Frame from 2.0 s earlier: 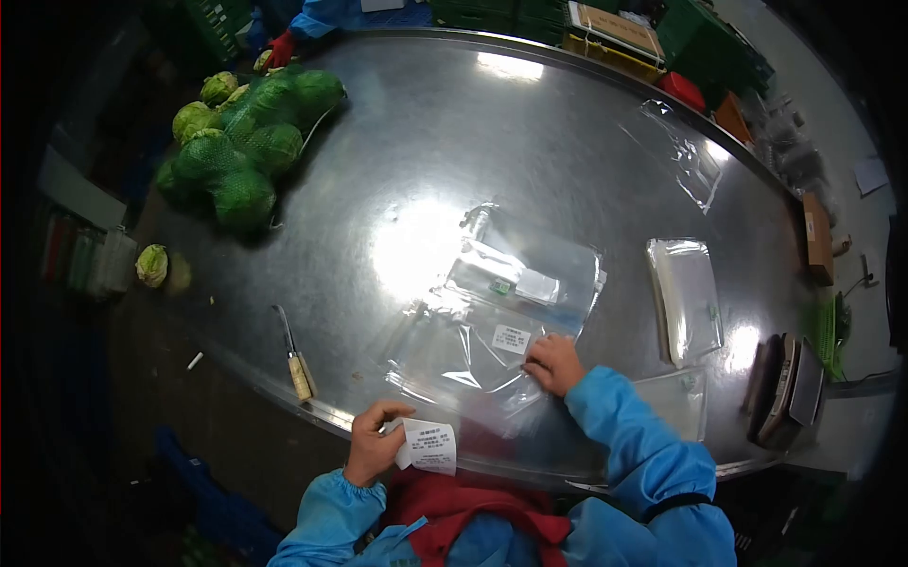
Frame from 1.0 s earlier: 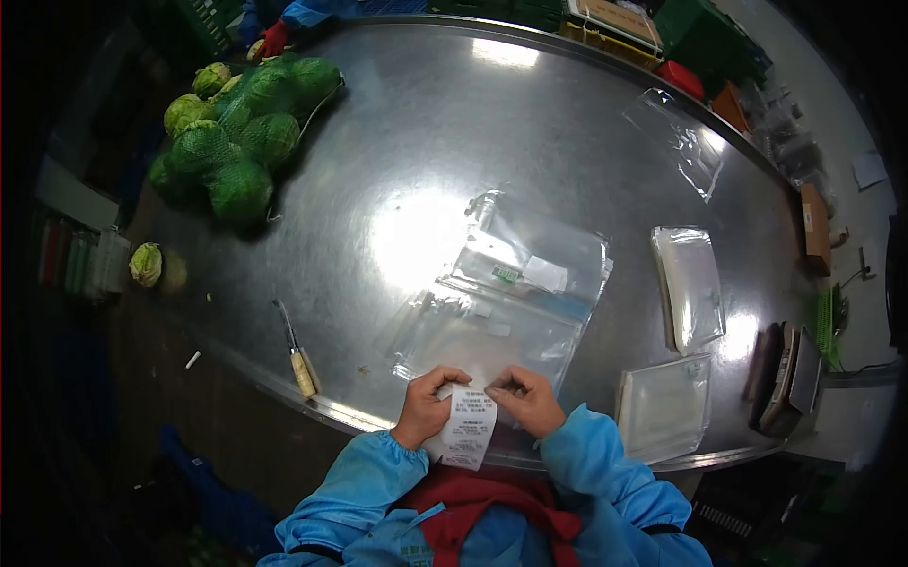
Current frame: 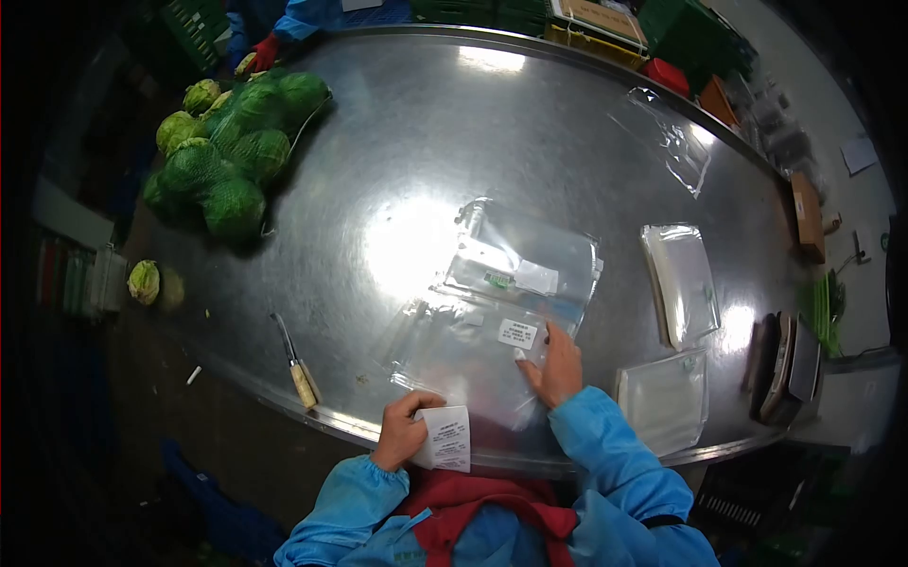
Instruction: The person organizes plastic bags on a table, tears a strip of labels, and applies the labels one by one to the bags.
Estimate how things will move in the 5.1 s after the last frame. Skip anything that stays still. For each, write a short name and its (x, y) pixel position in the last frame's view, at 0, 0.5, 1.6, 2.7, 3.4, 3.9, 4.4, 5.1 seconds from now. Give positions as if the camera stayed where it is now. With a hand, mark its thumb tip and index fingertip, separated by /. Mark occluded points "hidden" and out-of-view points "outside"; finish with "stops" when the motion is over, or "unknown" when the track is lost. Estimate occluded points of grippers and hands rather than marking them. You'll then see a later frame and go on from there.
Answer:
strip of white labels: (444, 438) (467, 438) (445, 445) (472, 443) (463, 441) (445, 444) (470, 431) (433, 443)
clear plastic bag: (477, 352) (524, 260) (524, 260) hidden hidden hidden hidden hidden
clear plastic bag: hidden (484, 357) (479, 352) (524, 261) (524, 261) (524, 261) hidden hidden
clear plastic bag: hidden hidden hidden (478, 355) (478, 355) (476, 355) (519, 261) (519, 261)
white printed label: (518, 333) (532, 284) (532, 284) hidden hidden hidden hidden hidden
white printed label: (448, 430) (469, 414) (520, 332) (535, 289) (535, 289) (535, 289) hidden hidden
white printed label: hidden hidden (448, 435) (477, 429) (513, 339) (516, 338) (532, 290) (532, 290)
white printed label: hidden hidden hidden hidden hidden (449, 441) (477, 404) (514, 346)
left hand: (438, 413)/(438, 410) (458, 408)/(461, 401) (431, 425)/(434, 421) (464, 421)/(471, 414) (454, 413)/(456, 406) (427, 428)/(434, 415) (464, 393)/(469, 389) (419, 422)/(417, 419)
right hand: (526, 356)/(542, 333) (597, 265)/(603, 256) (523, 374)/(525, 361) (575, 341)/(572, 331) (521, 342)/(527, 333) (525, 370)/(525, 357) (497, 398)/(493, 384) (520, 380)/(525, 362)

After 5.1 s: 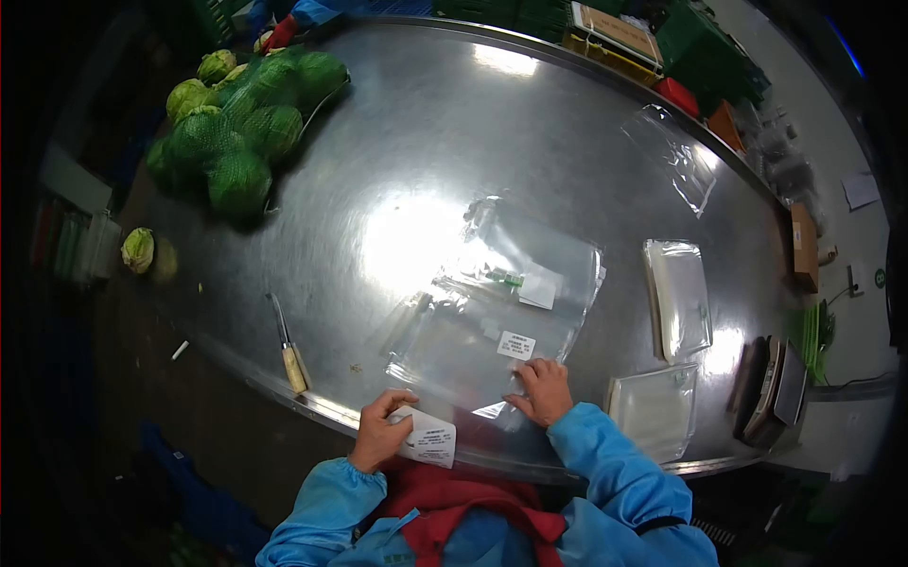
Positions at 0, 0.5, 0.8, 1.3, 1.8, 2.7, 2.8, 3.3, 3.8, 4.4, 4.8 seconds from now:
strip of white labels: (427, 438) (452, 433) (469, 433) (443, 437) (458, 441) (467, 446) (461, 442) (461, 442) (446, 439) (456, 442) (477, 436)
clear plastic bag: (474, 349) (529, 262) (529, 262) (520, 253) (519, 252) (525, 259) (525, 259) (525, 259) (525, 259) (525, 259) hidden
clear plastic bag: hidden (476, 353) (476, 353) (476, 353) (476, 353) (476, 353) (476, 353) (476, 353) (476, 353) (475, 351) (526, 262)
white printed label: (516, 346) (539, 291) (539, 291) (539, 285) hidden hidden hidden hidden hidden hidden hidden
white printed label: hidden hidden hidden hidden hidden (474, 427) (467, 421) (470, 423) (508, 343) (512, 343) (537, 286)
white printed label: hidden hidden hidden hidden hidden hidden hidden hidden hidden (460, 427) (483, 410)
left hand: (414, 416)/(412, 413) (441, 404)/(443, 400) (465, 400)/(465, 398) (429, 410)/(428, 405) (445, 417)/(444, 413) (454, 422)/(453, 419) (454, 415)/(453, 412) (459, 414)/(459, 406) (439, 411)/(437, 404) (444, 417)/(446, 414) (471, 399)/(472, 394)
right hand: (517, 380)/(524, 363) (594, 300)/(602, 289) (479, 419)/(477, 399) (559, 268)/(565, 257) (570, 275)/(575, 271) (600, 307)/(607, 298) (560, 351)/(564, 335) (477, 426)/(473, 413) (515, 356)/(523, 346) (538, 343)/(537, 340) (512, 394)/(505, 380)

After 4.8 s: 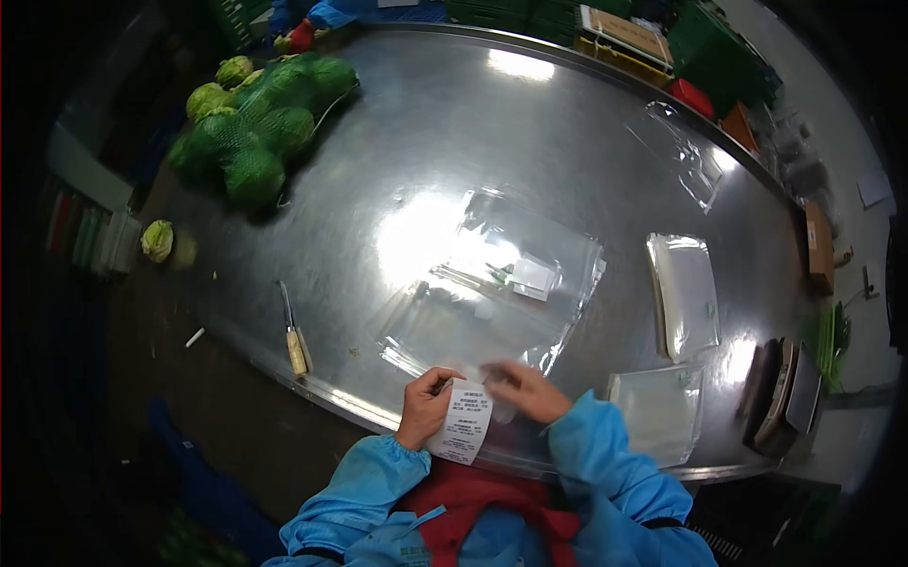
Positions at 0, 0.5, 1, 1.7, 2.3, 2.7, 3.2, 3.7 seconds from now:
strip of white labels: (463, 421) (439, 422) (435, 428) (450, 418) (427, 419) (431, 422) (443, 417) (427, 419)
clear plastic bag: (470, 337) (470, 337) (464, 339) (518, 249) (518, 249) (518, 249) hidden hidden
clear plastic bag: hidden hidden hidden (463, 333) (460, 337) (465, 335) (515, 248) (515, 248)
white printed label: (471, 397) (502, 331) (506, 326) (532, 274) (532, 274) (532, 274) hidden hidden
white printed label: hidden hidden (442, 421) (457, 398) (499, 337) (501, 319) (529, 271) (529, 271)
white printed label: hidden hidden hidden hidden hidden (441, 409) (452, 397) (507, 333)
left hand: (459, 383)/(460, 378) (432, 389)/(421, 391) (420, 406)/(423, 399) (448, 381)/(451, 377) (414, 387)/(406, 387) (421, 394)/(424, 384) (438, 385)/(435, 379) (418, 388)/(410, 381)
right hand: (497, 379)/(493, 366) (507, 341)/(514, 330) (519, 341)/(521, 335) (470, 394)/(468, 386) (505, 353)/(521, 331) (516, 331)/(517, 329) (459, 402)/(459, 389) (506, 347)/(519, 329)

